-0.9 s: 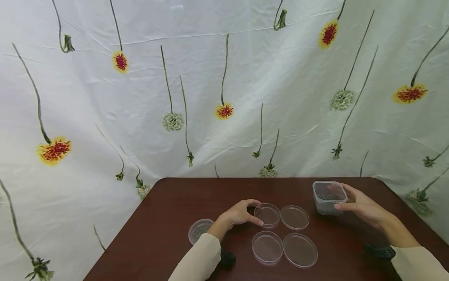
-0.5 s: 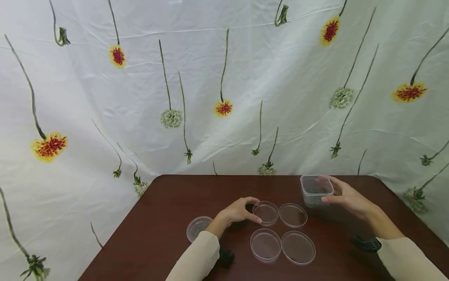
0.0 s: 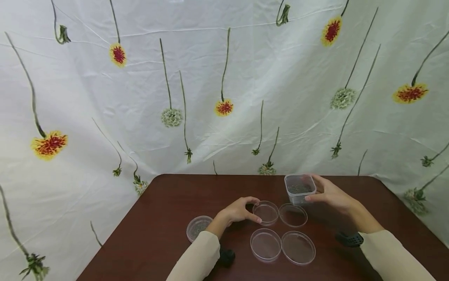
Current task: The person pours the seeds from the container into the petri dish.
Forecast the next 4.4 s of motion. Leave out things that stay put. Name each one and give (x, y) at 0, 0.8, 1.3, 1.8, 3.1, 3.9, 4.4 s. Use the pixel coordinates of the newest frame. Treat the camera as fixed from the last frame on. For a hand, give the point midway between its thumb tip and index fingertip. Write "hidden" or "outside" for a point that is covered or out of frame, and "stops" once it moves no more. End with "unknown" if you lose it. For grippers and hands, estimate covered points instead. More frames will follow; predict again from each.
clear square seed container: (300, 189) (286, 188) (280, 190) (278, 190) (274, 193) stops
right hand: (293, 186) (279, 185) (273, 188) (270, 188) (266, 191) stops

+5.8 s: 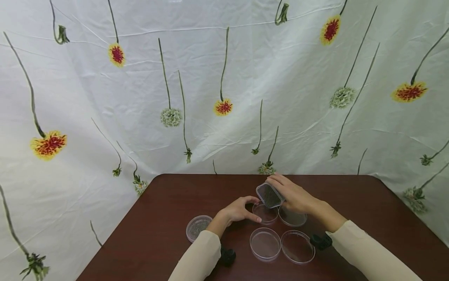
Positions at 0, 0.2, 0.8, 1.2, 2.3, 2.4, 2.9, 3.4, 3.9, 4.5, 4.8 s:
clear square seed container: (270, 195) (270, 195) (270, 195) (271, 194) (273, 188) (273, 188) (273, 187) (272, 188) (273, 188) (288, 185) (300, 185)
right hand: (264, 191) (263, 191) (263, 191) (264, 190) (267, 186) (267, 186) (267, 184) (266, 185) (268, 184) (282, 181) (294, 180)

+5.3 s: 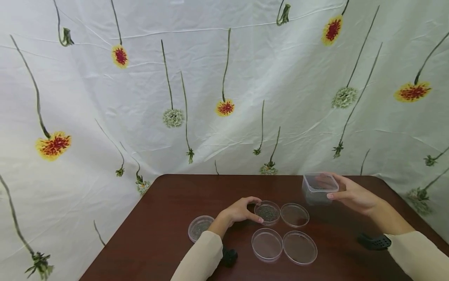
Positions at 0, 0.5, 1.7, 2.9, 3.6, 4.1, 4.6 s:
clear square seed container: (320, 188) (338, 191) (348, 206) stops
right hand: (312, 184) (331, 186) (338, 202) (325, 176) (296, 185) (287, 204) (289, 213)

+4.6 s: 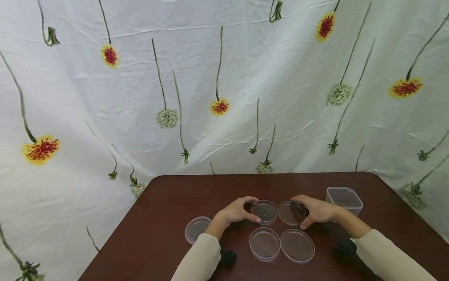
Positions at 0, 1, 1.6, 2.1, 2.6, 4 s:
clear petri dish lid: (292, 212) (291, 208) (273, 203) (269, 205) (265, 209) (263, 210)
right hand: (285, 212) (282, 207) (261, 201) (258, 202) (256, 208) (256, 207)

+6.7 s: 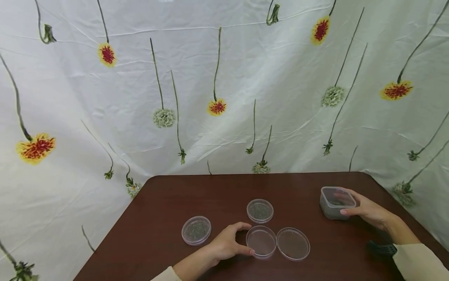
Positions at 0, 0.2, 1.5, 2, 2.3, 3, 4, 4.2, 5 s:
clear square seed container: (338, 202) (338, 202) (306, 194) (292, 198) (288, 201) (283, 205) (273, 211) (271, 212) (268, 216)
right hand: (330, 198) (329, 197) (297, 192) (283, 196) (279, 198) (274, 204) (265, 210) (264, 211) (261, 214)

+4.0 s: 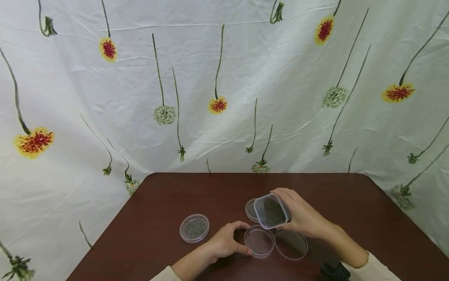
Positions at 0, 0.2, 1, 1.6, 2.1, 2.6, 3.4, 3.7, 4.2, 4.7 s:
clear square seed container: (272, 211) (271, 211) (268, 215) stops
right hand: (264, 210) (263, 211) (260, 214) (259, 215) stops

